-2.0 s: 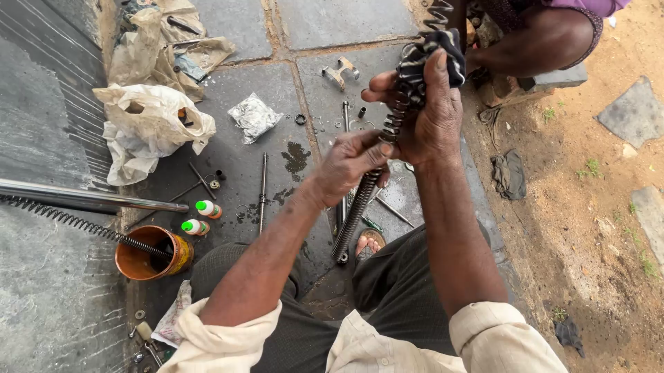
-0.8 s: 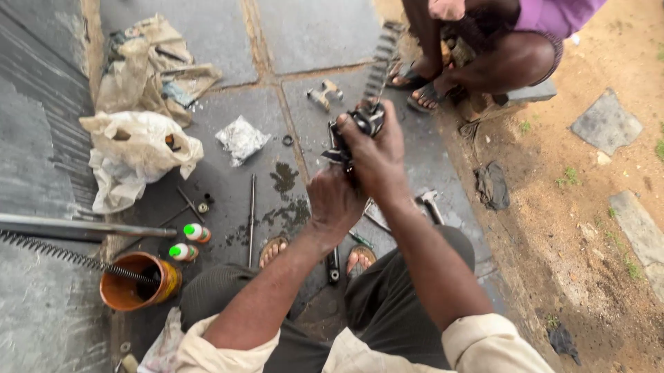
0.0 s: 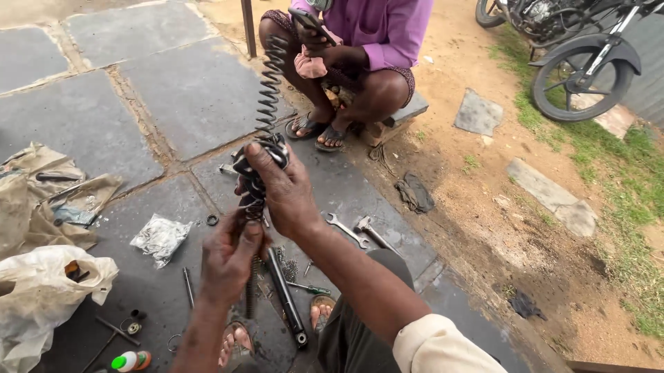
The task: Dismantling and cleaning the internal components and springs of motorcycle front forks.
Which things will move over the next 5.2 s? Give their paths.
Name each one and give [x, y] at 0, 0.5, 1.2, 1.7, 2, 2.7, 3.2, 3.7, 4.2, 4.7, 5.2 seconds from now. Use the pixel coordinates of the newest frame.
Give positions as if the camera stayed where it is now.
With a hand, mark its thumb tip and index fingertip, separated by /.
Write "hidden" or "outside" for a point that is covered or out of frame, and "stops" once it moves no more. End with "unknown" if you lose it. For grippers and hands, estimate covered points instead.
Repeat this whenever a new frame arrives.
long steel coil spring: [258, 176] [270, 169] [276, 177] [290, 171] [283, 170] [283, 153] [288, 143] [275, 149] [222, 172] [231, 176] [236, 170]
black rag with white stripes: [259, 161] [274, 152] [276, 148] [303, 152] [297, 167] [273, 181] [284, 165] [260, 169] [224, 183] [226, 177] [231, 175]
left hand: [250, 221]/[260, 209] [267, 210]/[252, 202] [269, 212]/[291, 216] [287, 208]/[281, 201] [284, 209]/[290, 208] [274, 218]/[289, 221] [278, 217]/[300, 223] [273, 220]/[292, 212] [237, 210]/[241, 210] [252, 210]/[224, 205] [251, 207]/[241, 207]
right hand: [256, 150]/[252, 153] [263, 143]/[267, 148] [274, 128]/[270, 142] [341, 136]/[313, 136] [321, 148]/[296, 151] [270, 160]/[269, 158] [273, 147]/[264, 148] [259, 137]/[257, 149] [230, 193]/[219, 170] [208, 176]/[222, 170] [217, 178]/[227, 171]

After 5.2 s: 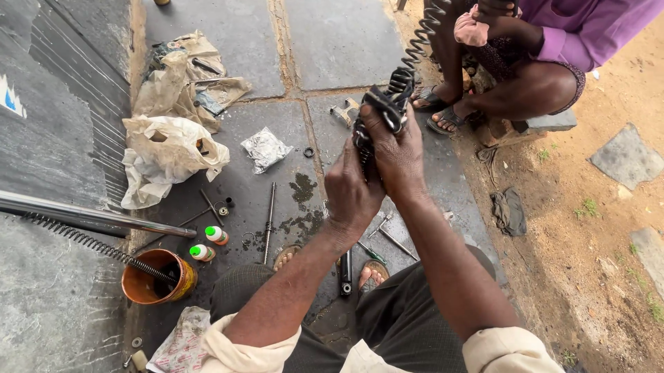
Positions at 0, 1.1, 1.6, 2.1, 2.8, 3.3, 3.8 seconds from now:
long steel coil spring: [386, 109] [338, 129] [307, 136] [303, 138] [285, 142] [274, 143] [285, 150]
black rag with white stripes: [382, 112] [356, 178] [348, 215] [328, 167] [361, 226] [368, 227] [425, 183]
left hand: [381, 150]/[370, 146] [319, 110]/[348, 100] [292, 94]/[308, 113] [283, 101]/[303, 119] [252, 91]/[271, 109] [214, 91]/[244, 103] [226, 120]/[252, 127]
right hand: [372, 109]/[377, 107] [347, 179]/[346, 182] [353, 210]/[348, 210] [306, 184]/[312, 152] [361, 248]/[352, 198] [364, 227]/[355, 212] [458, 181]/[420, 189]

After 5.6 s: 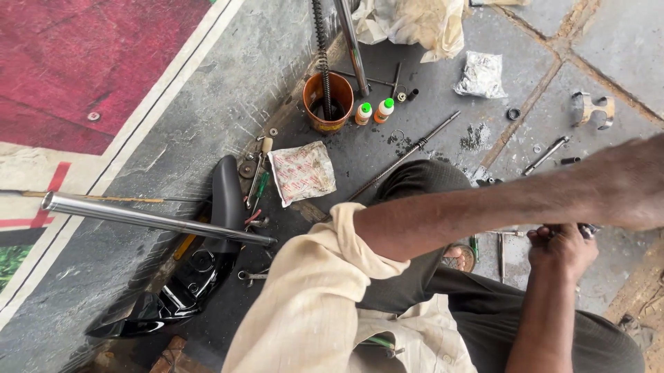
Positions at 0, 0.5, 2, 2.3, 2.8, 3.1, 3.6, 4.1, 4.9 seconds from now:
long steel coil spring: [322, 47] [322, 47] [322, 47] [314, 31] [303, 33] [295, 39] [297, 44] [293, 39] [295, 64]
black rag with white stripes: [576, 230] [616, 237] [587, 236] [574, 237] [569, 240] [568, 239] [576, 238] [574, 238] [581, 247]
right hand: [572, 205]/[571, 213] [630, 243]/[624, 244] [577, 236]/[586, 240] [569, 236]/[574, 239] [557, 243]/[570, 239] [557, 240]/[569, 238] [566, 240]/[579, 240] [565, 239]/[577, 239] [569, 244]/[581, 245]

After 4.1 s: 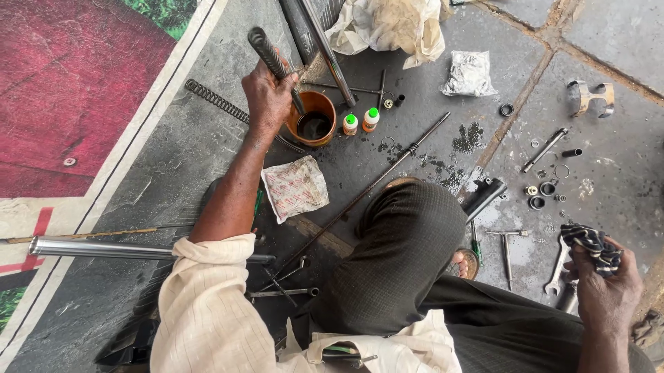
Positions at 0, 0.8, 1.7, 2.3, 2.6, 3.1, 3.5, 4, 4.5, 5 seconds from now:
long steel coil spring: [282, 75] [287, 100] [280, 87] [277, 67] [306, 53] [397, 128] [470, 78] [516, 100] [577, 161] [547, 150]
black rag with white stripes: [591, 247] [599, 255] [598, 264] [592, 267] [597, 269] [610, 274] [585, 254] [520, 229] [471, 255] [456, 255]
left hand: [295, 74]/[281, 52] [298, 99]/[294, 87] [287, 84]/[277, 70] [280, 60]/[273, 47] [301, 40]/[291, 23] [392, 125]/[385, 120] [451, 65]/[443, 59] [526, 37]/[509, 38] [573, 74]/[564, 113] [545, 67]/[534, 103]
right hand: [581, 248]/[594, 247] [585, 253]/[600, 254] [582, 263]/[600, 260] [576, 263]/[594, 260] [579, 266]/[601, 260] [584, 273]/[616, 269] [565, 258]/[590, 243] [525, 222]/[547, 216] [478, 256]/[487, 235] [475, 257]/[465, 239]

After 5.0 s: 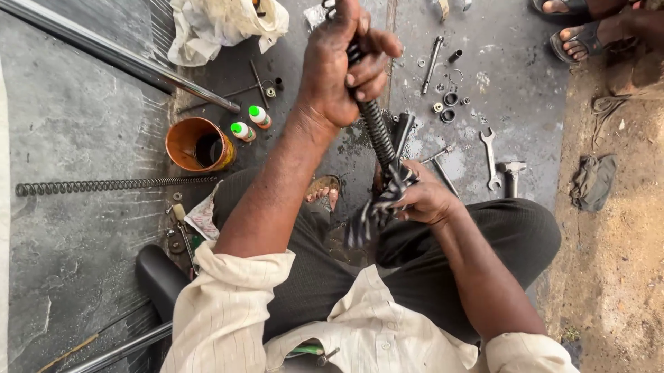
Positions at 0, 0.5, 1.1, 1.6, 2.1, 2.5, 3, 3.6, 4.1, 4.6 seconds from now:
long steel coil spring: [361, 83] [367, 90] [393, 107] [385, 111] [401, 104] [392, 117] [384, 110] [374, 116] [389, 104] [375, 107]
black rag with white stripes: [380, 202] [382, 149] [403, 181] [387, 150] [395, 152] [393, 173] [386, 168] [379, 197] [385, 172] [372, 150]
left hand: outside/[351, 36] [360, 22]/[377, 63] [378, 37]/[400, 71] [395, 60]/[400, 87] [415, 60]/[425, 63] [384, 40]/[398, 74] [368, 21]/[381, 65] [360, 37]/[392, 62] [388, 29]/[409, 58] [381, 40]/[396, 59]
right hand: [393, 196]/[382, 183] [377, 159]/[389, 136] [426, 137]/[392, 167] [374, 157]/[391, 144] [380, 164]/[388, 148] [384, 174]/[384, 153] [376, 170]/[382, 152] [376, 196]/[373, 175] [375, 184]/[379, 163] [368, 162]/[373, 146]

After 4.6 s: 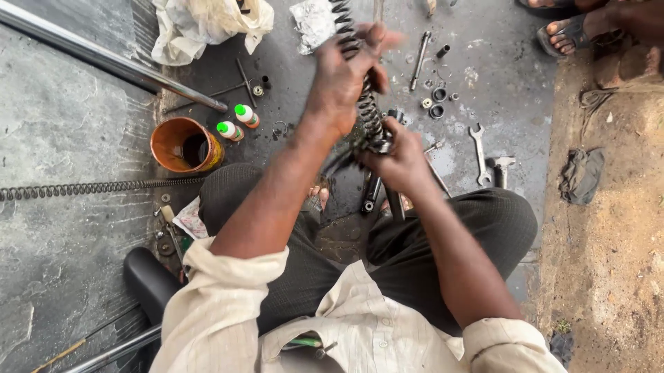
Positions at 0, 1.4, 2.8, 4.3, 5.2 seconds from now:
long steel coil spring: [367, 104] [353, 100] [373, 104] [375, 117] [400, 118]
black rag with white stripes: [365, 147] [366, 138] [382, 140] [365, 155] [396, 126]
left hand: [372, 35]/[387, 54] [367, 37]/[380, 37] [373, 41]/[379, 52] [405, 75]/[420, 74] [409, 88]/[397, 25]
right hand: [361, 159]/[366, 143] [353, 155]/[360, 139] [370, 147]/[381, 135] [349, 170]/[352, 151] [372, 127]/[374, 119]

